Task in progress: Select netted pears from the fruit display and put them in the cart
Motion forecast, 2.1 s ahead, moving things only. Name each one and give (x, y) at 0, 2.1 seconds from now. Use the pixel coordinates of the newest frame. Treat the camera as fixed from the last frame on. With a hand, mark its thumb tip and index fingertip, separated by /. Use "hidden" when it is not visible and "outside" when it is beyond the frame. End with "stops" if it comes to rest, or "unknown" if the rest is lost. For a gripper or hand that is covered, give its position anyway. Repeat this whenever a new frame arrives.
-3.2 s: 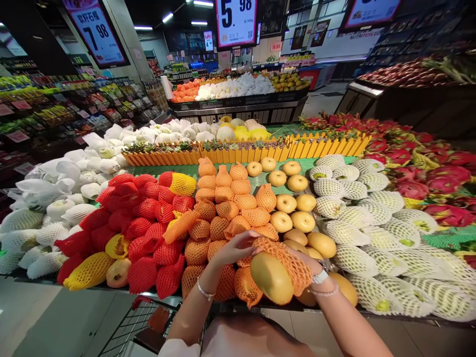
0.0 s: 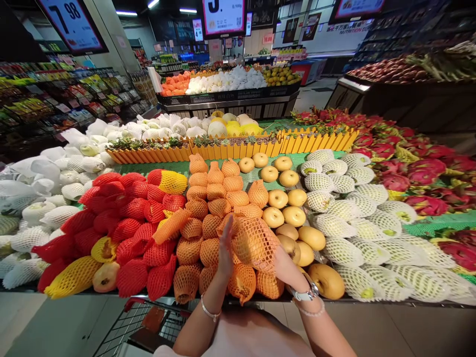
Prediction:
left hand: (219, 234)/(227, 219) (227, 222)/(235, 229)
right hand: (251, 255)/(245, 231) (276, 258)/(270, 227)

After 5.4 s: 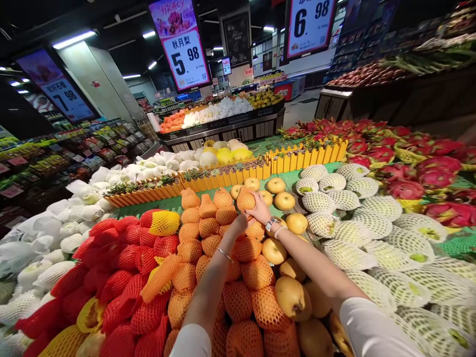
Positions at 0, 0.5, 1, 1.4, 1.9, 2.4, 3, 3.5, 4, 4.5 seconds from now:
large golden pear: (246, 200) (243, 205) (247, 208) stops
orange foam net sleeve: (246, 200) (243, 205) (247, 208) stops
orange foam net sleeve: (161, 277) (161, 277) (161, 277) (161, 277) (161, 277) (184, 284) (222, 295) (235, 300) (238, 313) (246, 324)
left hand: (258, 217)/(257, 217) (238, 214)/(241, 214) (241, 205)/(244, 202) (248, 202)/(245, 202) (236, 206)/(239, 209) unknown

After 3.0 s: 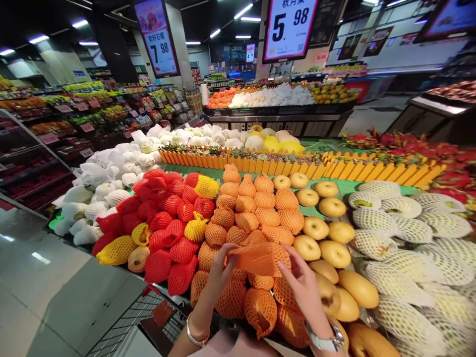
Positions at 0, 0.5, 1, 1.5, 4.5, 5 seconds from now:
orange foam net sleeve: (257, 258) (264, 267) (264, 278) (270, 289) hidden (237, 259)
left hand: (234, 254)/(238, 250) (241, 257)/(239, 258) (247, 273)/(243, 274) unknown
right hand: (278, 262)/(280, 246) (285, 271)/(293, 270) (286, 274)/(285, 279) (299, 287)/(287, 282) unknown

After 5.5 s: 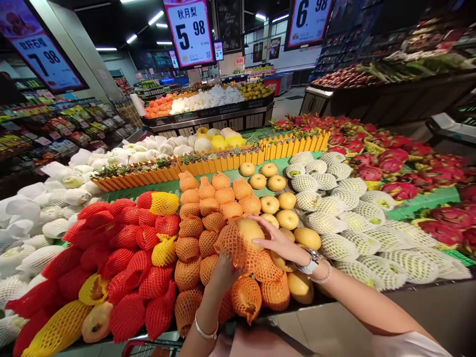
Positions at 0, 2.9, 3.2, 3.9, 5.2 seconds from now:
orange foam net sleeve: (234, 245) (222, 237) (223, 239) (224, 243) (259, 233)
golden pear: (248, 234) (224, 237) (224, 239) (225, 242) (262, 233)
right hand: (251, 241)/(245, 220) (243, 241)/(236, 232) (261, 219)/(257, 210) (244, 258)/(242, 251) (268, 220)/(255, 218)

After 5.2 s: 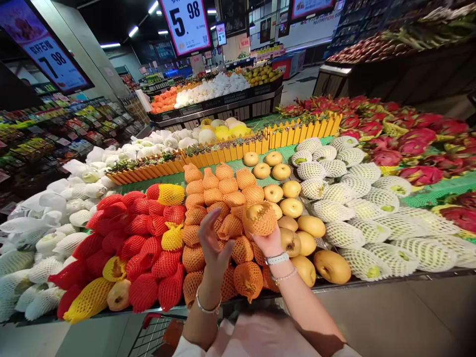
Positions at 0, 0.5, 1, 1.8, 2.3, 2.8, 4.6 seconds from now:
orange foam net sleeve: (260, 219) (225, 226) (238, 231) (232, 228) (237, 224) (233, 214) (237, 165)
golden pear: (260, 218) (227, 226) (239, 231) (234, 228) (239, 224) (234, 214) (237, 165)
left hand: (236, 233)/(218, 211) (210, 233)/(223, 219) (230, 223)/(227, 227) (252, 240)/(220, 228) unknown
right hand: (268, 207)/(256, 205) (252, 219)/(246, 214) (250, 220)/(236, 224) (250, 211)/(242, 213) (252, 215)/(237, 218) (251, 210)/(233, 208) (238, 161)/(239, 162)

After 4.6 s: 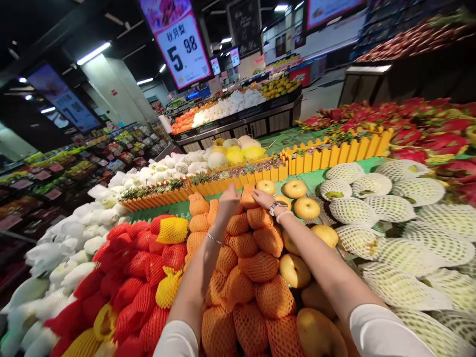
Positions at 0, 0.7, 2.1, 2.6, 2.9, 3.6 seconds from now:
right hand: (249, 192)/(252, 192) (256, 237)/(256, 226) unknown

